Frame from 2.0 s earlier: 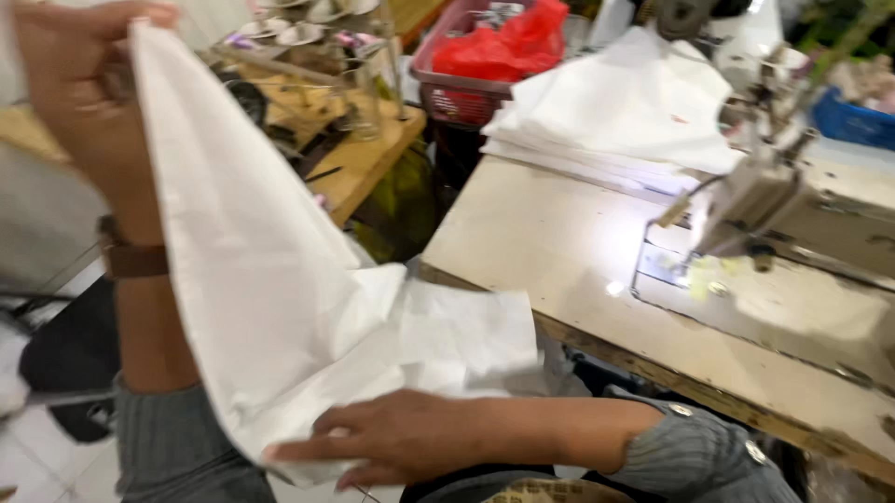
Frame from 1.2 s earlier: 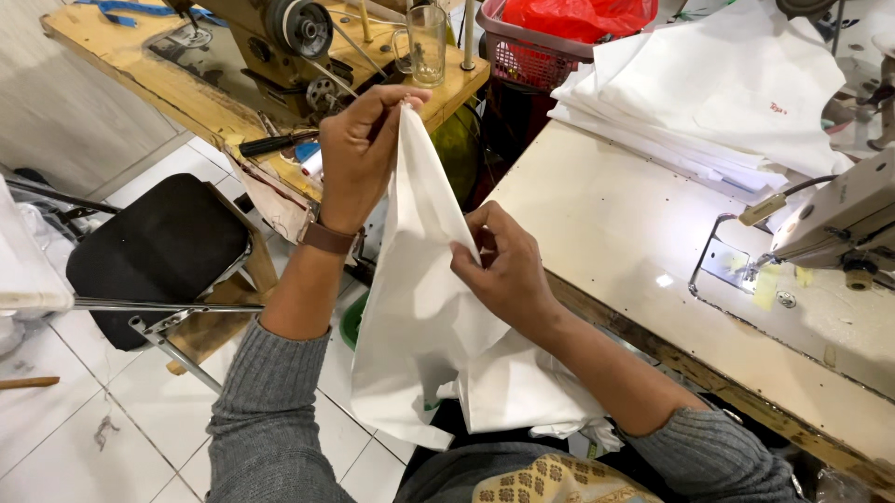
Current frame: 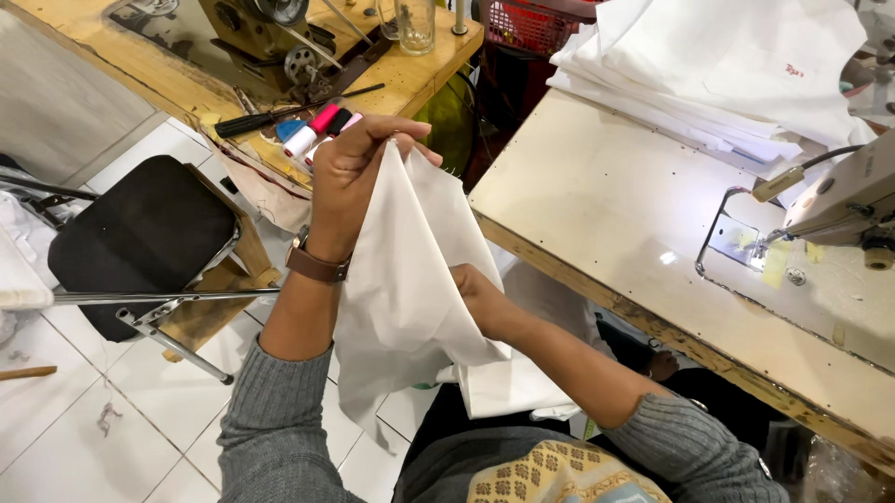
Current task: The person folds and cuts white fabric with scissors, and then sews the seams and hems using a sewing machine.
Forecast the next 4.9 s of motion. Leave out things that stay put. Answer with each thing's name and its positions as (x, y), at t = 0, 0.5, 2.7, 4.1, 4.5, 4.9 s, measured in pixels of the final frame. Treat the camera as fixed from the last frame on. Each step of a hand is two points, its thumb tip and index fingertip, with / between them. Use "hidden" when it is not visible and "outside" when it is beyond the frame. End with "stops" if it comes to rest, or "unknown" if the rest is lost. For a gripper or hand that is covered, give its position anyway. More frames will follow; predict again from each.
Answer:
white fabric piece: (413, 272) (396, 312) (400, 390) (741, 40) (665, 98) (665, 98)
left hand: (406, 132)/(427, 128) (372, 202)/(401, 207) (238, 382)/(297, 372) (622, 45)/(649, 45) (552, 83)/(536, 84) (460, 336)/(473, 327)
right hand: (445, 278)/(434, 264) (464, 350)/(462, 334) (492, 395)/(466, 380) outside/(820, 53) (691, 121)/(664, 97) (606, 399)/(592, 374)

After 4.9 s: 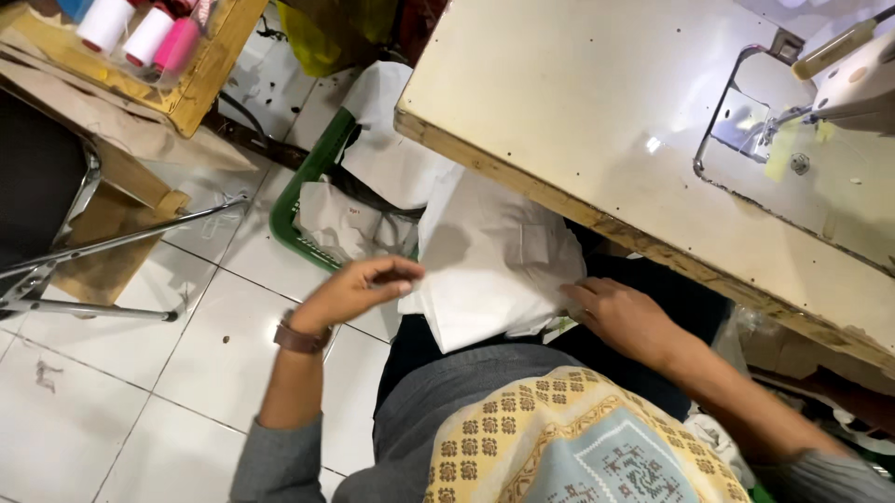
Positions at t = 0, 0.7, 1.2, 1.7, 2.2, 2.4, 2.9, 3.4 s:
white fabric piece: (489, 265) (503, 288) (494, 287) (526, 311) (525, 325) (562, 330) (590, 335) (594, 335)
small metal thread snips: outside outside outside outside outside outside outside (809, 277)
left hand: (411, 287)/(425, 270) (432, 239)/(429, 243) (462, 209)/(457, 188) (483, 266)/(501, 275) (500, 289)/(522, 280) (558, 310)/(553, 289) (641, 311)/(646, 303) (658, 286)/(668, 284)
right hand: (575, 317)/(560, 291) (586, 392)/(588, 387) (523, 266)/(525, 249) (712, 351)/(710, 356) (536, 277)/(535, 270) (588, 295)/(581, 287) outside (826, 304)/(849, 256)

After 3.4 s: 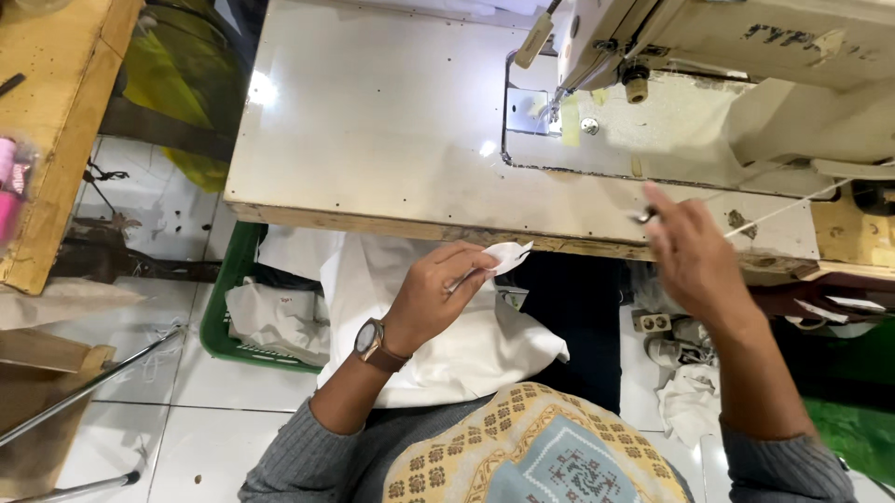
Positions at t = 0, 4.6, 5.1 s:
white fabric piece: (447, 335) (683, 288) (712, 291)
small metal thread snips: (645, 215) (811, 168) (811, 168)
right hand: (651, 234)/(650, 189) (713, 239)/(689, 227) (648, 214)/(648, 135)

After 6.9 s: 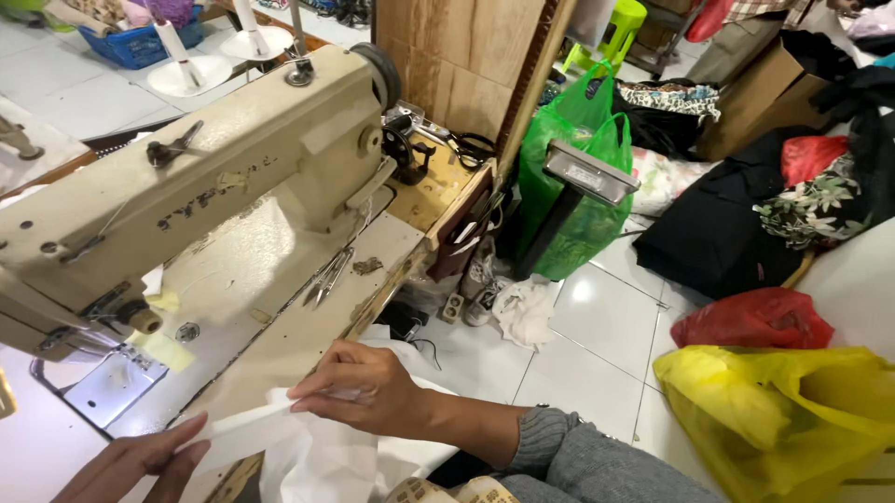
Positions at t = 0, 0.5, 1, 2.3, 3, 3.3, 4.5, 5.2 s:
white fabric piece: (315, 454) (328, 463) (328, 460) outside outside outside (199, 479) (200, 475)
left hand: (193, 445)/(202, 415) (179, 461)/(191, 443) (178, 456)/(190, 438) (206, 454)/(200, 452) outside (77, 453)/(76, 440) (171, 398)/(162, 367) (170, 399)/(159, 363)
right hand: (297, 407)/(292, 391) (296, 414)/(288, 406) (301, 416)/(289, 395) (305, 402)/(302, 405) outside outside/(148, 488) (196, 396)/(183, 400) (188, 400)/(173, 398)

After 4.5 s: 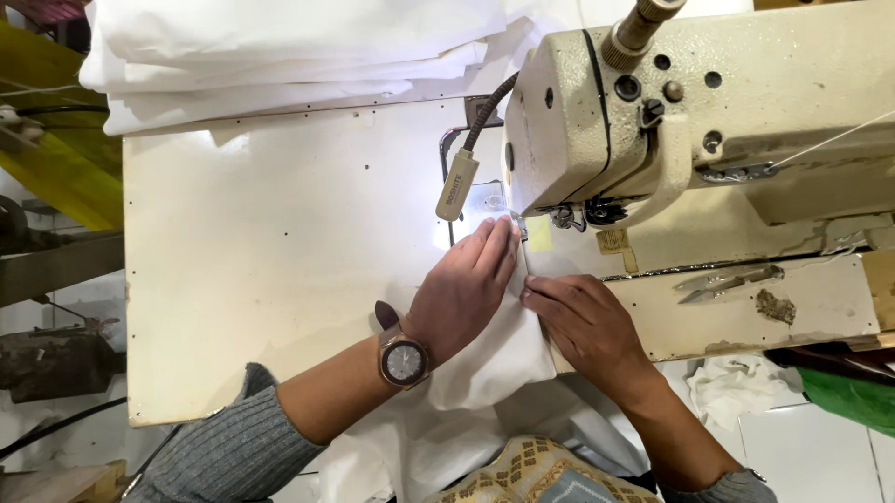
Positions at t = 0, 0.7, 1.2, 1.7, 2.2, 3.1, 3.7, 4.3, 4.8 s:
white fabric piece: (482, 370) (486, 370) (483, 372) (473, 363) (470, 392) (344, 490) (356, 439) (353, 430) (335, 458)
left hand: (499, 264)/(517, 233) (499, 265)/(518, 229) (502, 264)/(520, 229) (504, 247)/(514, 227) (336, 465)/(321, 428) outside/(370, 454) outside outside outside
right hand: (535, 305)/(522, 297) (527, 302)/(518, 288) (530, 306)/(518, 293) (540, 301)/(523, 290) (549, 459)/(554, 399) outside (503, 293)/(482, 276) (475, 304)/(462, 299) (416, 383)/(404, 379)

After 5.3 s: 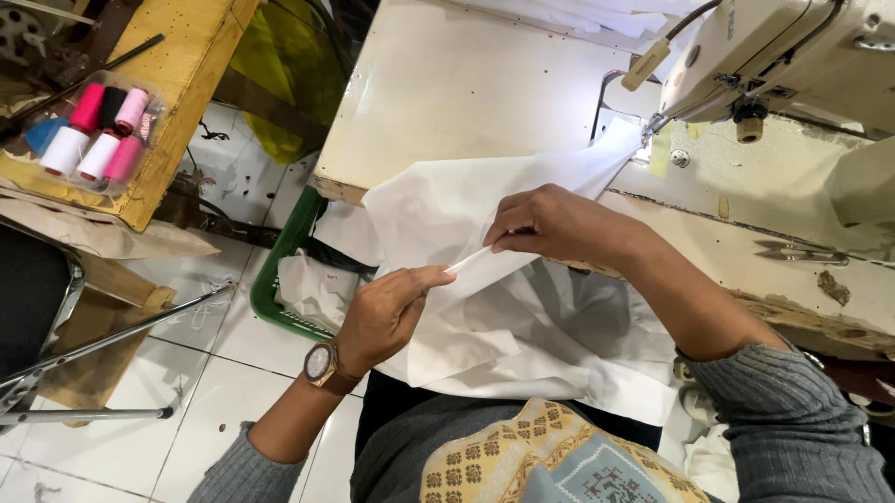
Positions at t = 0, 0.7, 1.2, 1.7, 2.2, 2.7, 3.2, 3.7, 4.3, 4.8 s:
white fabric piece: (468, 238) (528, 291) (528, 278) (528, 272) (528, 247) (520, 213) (523, 211) (528, 197) (536, 182) (535, 169)
left hand: (422, 284)/(453, 278) (623, 230)/(638, 204) (603, 223)/(630, 205) (611, 210)/(635, 194) (616, 181)/(640, 168) (607, 230)/(631, 211) (611, 197)/(638, 181) (619, 157)/(633, 139) (627, 127)/(646, 95) (430, 233)/(396, 208)
right hand: (496, 247)/(486, 248) (617, 349)/(612, 338) (618, 344)/(609, 329) (621, 332)/(608, 319) (627, 294)/(615, 289) (628, 270)/(619, 263) (631, 227)/(625, 225) (642, 197)/(634, 191) (644, 170)/(635, 166) (641, 283)/(633, 277)

